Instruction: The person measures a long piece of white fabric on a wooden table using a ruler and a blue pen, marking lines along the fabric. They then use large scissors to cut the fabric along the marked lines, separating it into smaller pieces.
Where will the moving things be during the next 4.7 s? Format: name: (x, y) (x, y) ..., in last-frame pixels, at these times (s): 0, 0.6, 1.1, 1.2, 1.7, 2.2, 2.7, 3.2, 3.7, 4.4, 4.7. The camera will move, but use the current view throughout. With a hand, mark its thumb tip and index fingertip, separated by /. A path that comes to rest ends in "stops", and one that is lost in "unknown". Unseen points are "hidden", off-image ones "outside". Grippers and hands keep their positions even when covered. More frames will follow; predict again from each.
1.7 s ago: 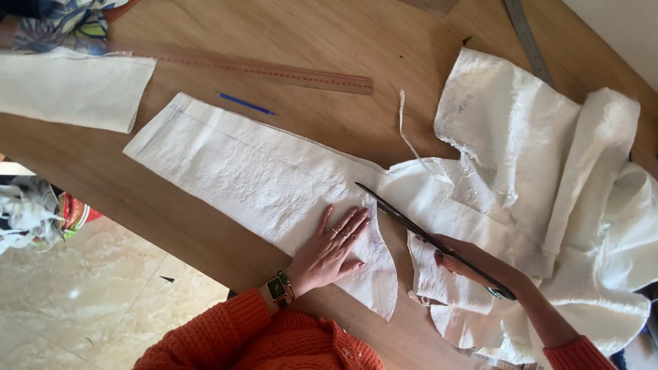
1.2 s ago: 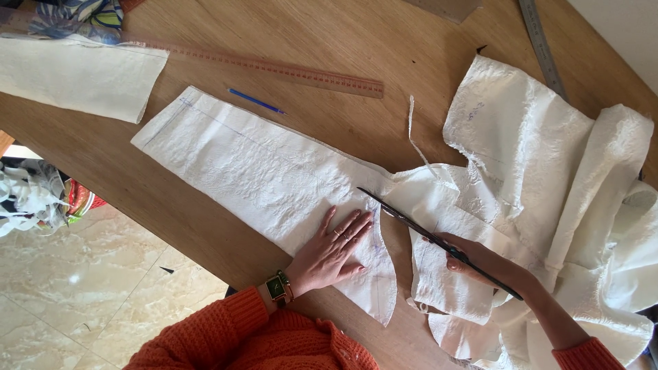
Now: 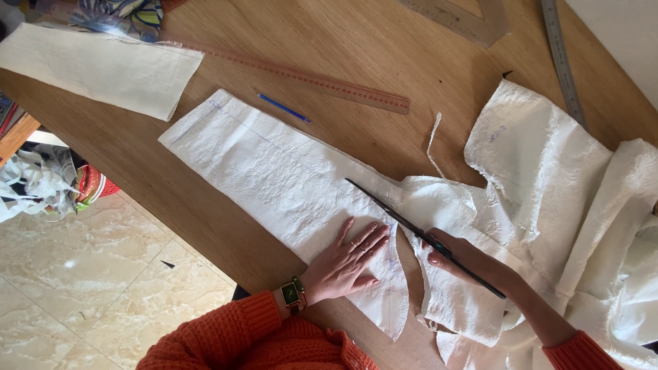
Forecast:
large black scissors: (427, 238) (412, 226) (391, 209) (389, 208) (370, 197) (348, 184) (319, 166) (296, 158) (283, 155) (264, 160) (262, 157)
left hand: (376, 282)/(389, 237) (379, 281)/(389, 236) (378, 280)/(386, 235) (378, 280)/(386, 235) (376, 282)/(384, 234) (375, 281)/(381, 233) (374, 280)/(380, 232) stops
right hand: (424, 255)/(426, 249) (408, 239)/(415, 238) (390, 223)/(400, 225) (387, 224)/(394, 222) (369, 209)/(376, 212) (346, 194)/(360, 202) (314, 179)/(329, 186) (293, 169)/(313, 181) (272, 166)/(296, 176) (255, 165)/(275, 180) (255, 161)/(280, 179)

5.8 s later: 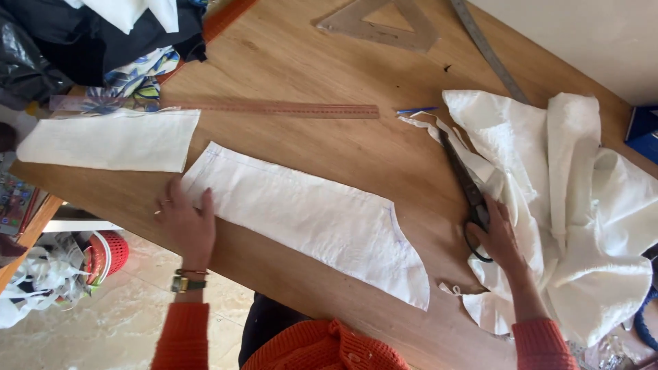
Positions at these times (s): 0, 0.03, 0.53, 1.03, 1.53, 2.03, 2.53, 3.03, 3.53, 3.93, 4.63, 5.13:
large black scissors: (472, 195) (472, 195) (470, 197) (470, 197) (470, 197) (470, 197) (470, 197) (470, 197) (469, 198) (463, 249) (389, 329) (385, 312)
white sleeve-shaped fabric piece: (308, 218) (306, 218) (313, 220) (370, 125) (311, 157) (372, 171) (305, 171) (287, 180) (287, 182) (294, 177) stops
large crumpled white fabric: (555, 206) (537, 216) stops
left hand: (209, 191)/(181, 178) (206, 190)/(178, 179) (205, 180)/(197, 179) (214, 173)/(230, 162) (247, 207)/(248, 210) (303, 210)/(314, 191) (327, 276)/(334, 265) (360, 232)/(367, 200) (397, 273)/(410, 241) (374, 296)/(394, 267) (373, 282)/(389, 282) (376, 281)/(391, 280)
right hand: (472, 225)/(486, 193) (469, 225)/(485, 195) (412, 252)/(415, 247) (516, 40)/(521, 47) (298, 174)/(308, 141) (407, 206)/(428, 182) (387, 250)/(405, 234) (464, 262)/(487, 253) (469, 245)/(494, 227) (451, 294)/(467, 294) (383, 352)/(372, 324) (375, 325)/(376, 306)

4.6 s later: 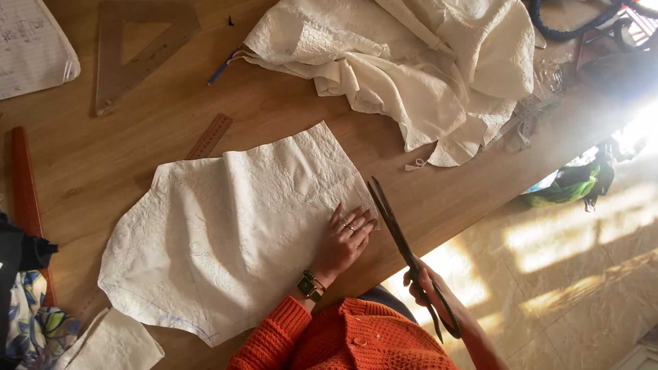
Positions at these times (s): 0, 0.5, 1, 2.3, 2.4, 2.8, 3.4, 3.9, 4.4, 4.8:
large black scissors: (407, 255) (394, 247) (395, 245) (389, 228) (389, 227) (388, 221) (389, 216) (425, 248) (421, 250) (414, 246)
left hand: (368, 232)/(377, 221) (368, 231)/(375, 220) (368, 230)/(375, 219) (367, 233)/(377, 221) (367, 232)/(377, 222) (370, 231)/(379, 221) (374, 233)/(377, 221) (378, 237)/(372, 222) (378, 217)/(383, 211) (379, 218)/(385, 211)
right hand: (421, 272)/(399, 257) (397, 262)/(389, 241) (399, 259)/(389, 241) (394, 231)/(381, 225) (394, 231)/(381, 225) (391, 224)/(380, 218) (393, 220)/(383, 212) (434, 259)/(410, 249) (430, 266)/(412, 246) (420, 260)/(405, 241)

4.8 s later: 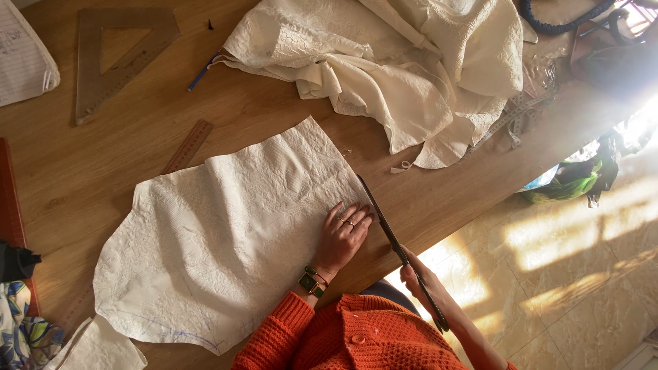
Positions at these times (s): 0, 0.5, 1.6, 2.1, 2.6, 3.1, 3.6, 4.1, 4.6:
large black scissors: (400, 252) (400, 252) (363, 195) (209, 124) (174, 119) stops
white sleeve-shaped fabric piece: (231, 235) (231, 235) (234, 243) (242, 236) (232, 244) (256, 237) (278, 220) (229, 262) (228, 285)
left hand: (366, 222)/(371, 216) (367, 222)/(371, 214) (314, 244)/(313, 235) (231, 303)/(195, 309) (234, 302)/(202, 302) (242, 286)/(205, 283) (252, 243)/(219, 224) (246, 200)/(225, 181) (328, 222)/(307, 192)
right hand: (406, 266)/(394, 246) (405, 264)/(394, 248) (366, 223)/(366, 185) (234, 142)/(209, 112) (210, 124)/(181, 105) (302, 197)/(286, 176) (355, 251)/(348, 238) (288, 365)/(273, 367) (254, 119)/(246, 96)

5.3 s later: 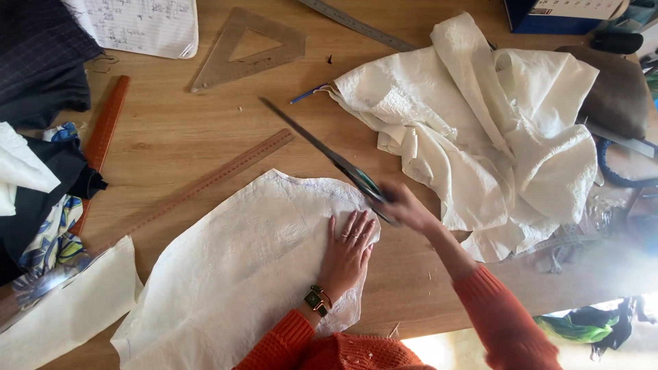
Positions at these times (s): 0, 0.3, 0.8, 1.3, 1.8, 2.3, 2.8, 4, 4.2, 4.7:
large black scissors: (344, 166) (417, 261) (409, 275) (408, 275) (409, 272) (414, 272) (423, 279) (587, 242) (589, 232) hidden
white sleeve-shaped fabric piece: (250, 267) (250, 267) (250, 267) (250, 267) (250, 267) (250, 267) (250, 267) (267, 250) (251, 269) (260, 267)
left hand: (370, 245)/(375, 222) (369, 248)/(376, 223) (372, 247)/(378, 221) (371, 247)/(377, 222) (371, 246)/(377, 221) (372, 247)/(377, 222) (376, 248)/(379, 220) (349, 257)/(340, 231) (290, 284)/(274, 264) (174, 341)/(129, 355)
right hand: (370, 209)/(368, 195) (429, 278)/(405, 258) (410, 288)/(411, 299) (407, 289)/(403, 274) (412, 285)/(403, 277) (414, 284)/(407, 271) (421, 292)/(412, 277) (566, 258)/(584, 244) (567, 246)/(595, 228) (558, 226)/(578, 207)

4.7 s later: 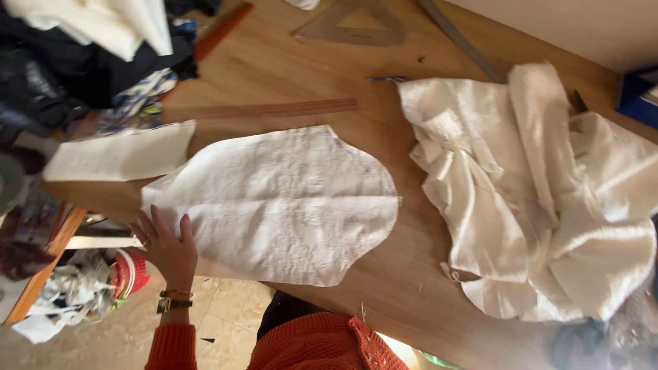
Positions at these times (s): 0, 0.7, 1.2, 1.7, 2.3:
white sleeve-shaped fabric piece: (280, 206) (291, 209) (184, 31) (228, 33) (228, 33)
large crumpled white fabric: (529, 195) (529, 195) (529, 195) (509, 189) (396, 170)
left hand: (188, 218)/(154, 208) (199, 191)/(205, 186) outside (284, 168)/(278, 141) (305, 192)/(303, 163)
right hand: (580, 317)/(612, 309) (375, 211)/(400, 193) (389, 129)/(407, 111) (428, 231)/(425, 228) (403, 241)/(405, 229)

